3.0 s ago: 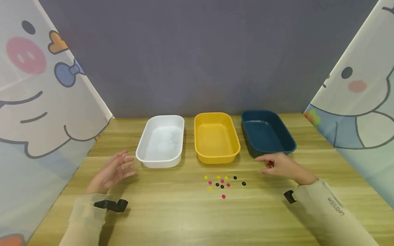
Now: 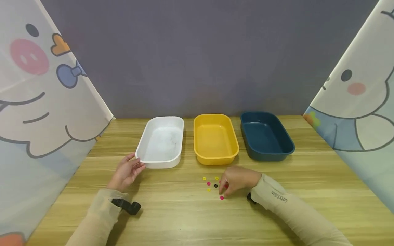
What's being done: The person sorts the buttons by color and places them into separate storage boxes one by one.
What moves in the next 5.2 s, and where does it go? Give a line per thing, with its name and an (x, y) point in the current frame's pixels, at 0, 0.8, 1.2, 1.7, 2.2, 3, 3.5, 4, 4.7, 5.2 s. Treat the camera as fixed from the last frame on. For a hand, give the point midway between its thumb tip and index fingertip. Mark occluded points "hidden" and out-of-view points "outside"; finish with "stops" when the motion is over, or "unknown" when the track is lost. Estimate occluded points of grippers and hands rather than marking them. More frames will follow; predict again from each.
small pink button: (222, 197) (222, 197) (221, 197) (221, 198) (221, 197) (220, 192) (219, 179) (215, 170) (207, 160) (200, 155)
right hand: (223, 200) (223, 201) (224, 202) (223, 203) (224, 203) (223, 198) (222, 183) (217, 173) (208, 163) (200, 158)

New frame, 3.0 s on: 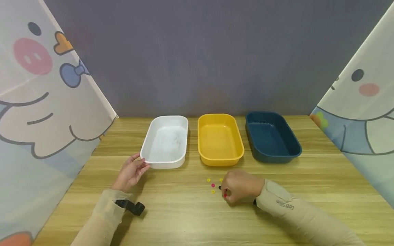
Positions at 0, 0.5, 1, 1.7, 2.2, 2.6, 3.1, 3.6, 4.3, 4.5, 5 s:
small pink button: (225, 195) (225, 182) (220, 173) (212, 162) (205, 157) (200, 154) (191, 150) (186, 149) (178, 144) (176, 143) (169, 141)
right hand: (228, 200) (227, 186) (222, 176) (213, 165) (205, 160) (201, 157) (192, 151) (185, 151) (177, 146) (175, 146) (168, 143)

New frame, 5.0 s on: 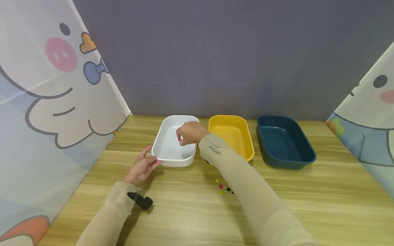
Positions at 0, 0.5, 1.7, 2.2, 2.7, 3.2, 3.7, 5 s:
small pink button: (180, 139) (178, 137) (177, 150) stops
right hand: (179, 142) (177, 139) (172, 141) (178, 147) (178, 157) (186, 162) (197, 174) (239, 194)

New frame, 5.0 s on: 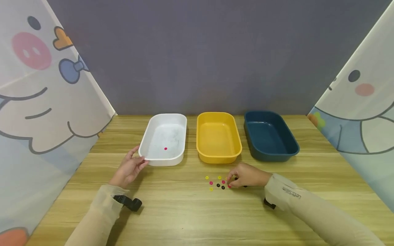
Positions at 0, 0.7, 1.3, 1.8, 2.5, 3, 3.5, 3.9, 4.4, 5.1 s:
small pink button: (230, 187) (229, 186) (229, 185) (228, 185) (228, 185) (228, 185) (227, 184) (227, 183) (227, 175) (223, 168)
right hand: (229, 189) (231, 190) (232, 190) (231, 190) (233, 191) (233, 190) (233, 191) (233, 190) (229, 180) (225, 173)

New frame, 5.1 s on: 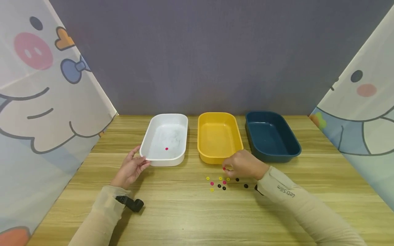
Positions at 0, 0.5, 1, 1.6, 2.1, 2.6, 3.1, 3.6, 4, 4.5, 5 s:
small pink button: (224, 169) (218, 165) (210, 160) (205, 156) (203, 151) (199, 146) (199, 143) (194, 141) (188, 140) (178, 140) (172, 140)
right hand: (226, 173) (219, 168) (211, 163) (206, 159) (203, 155) (200, 149) (200, 146) (194, 144) (188, 142) (178, 141) (172, 141)

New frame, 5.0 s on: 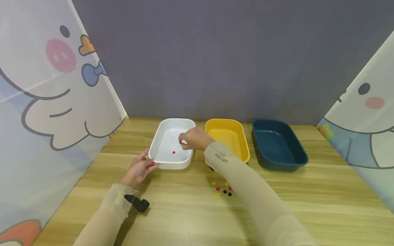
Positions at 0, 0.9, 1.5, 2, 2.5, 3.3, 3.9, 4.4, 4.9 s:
small pink button: (180, 143) (172, 139) (170, 135) (170, 151) stops
right hand: (180, 144) (172, 141) (169, 136) (168, 138) (175, 145) (191, 163) (197, 174) (205, 184) (226, 193)

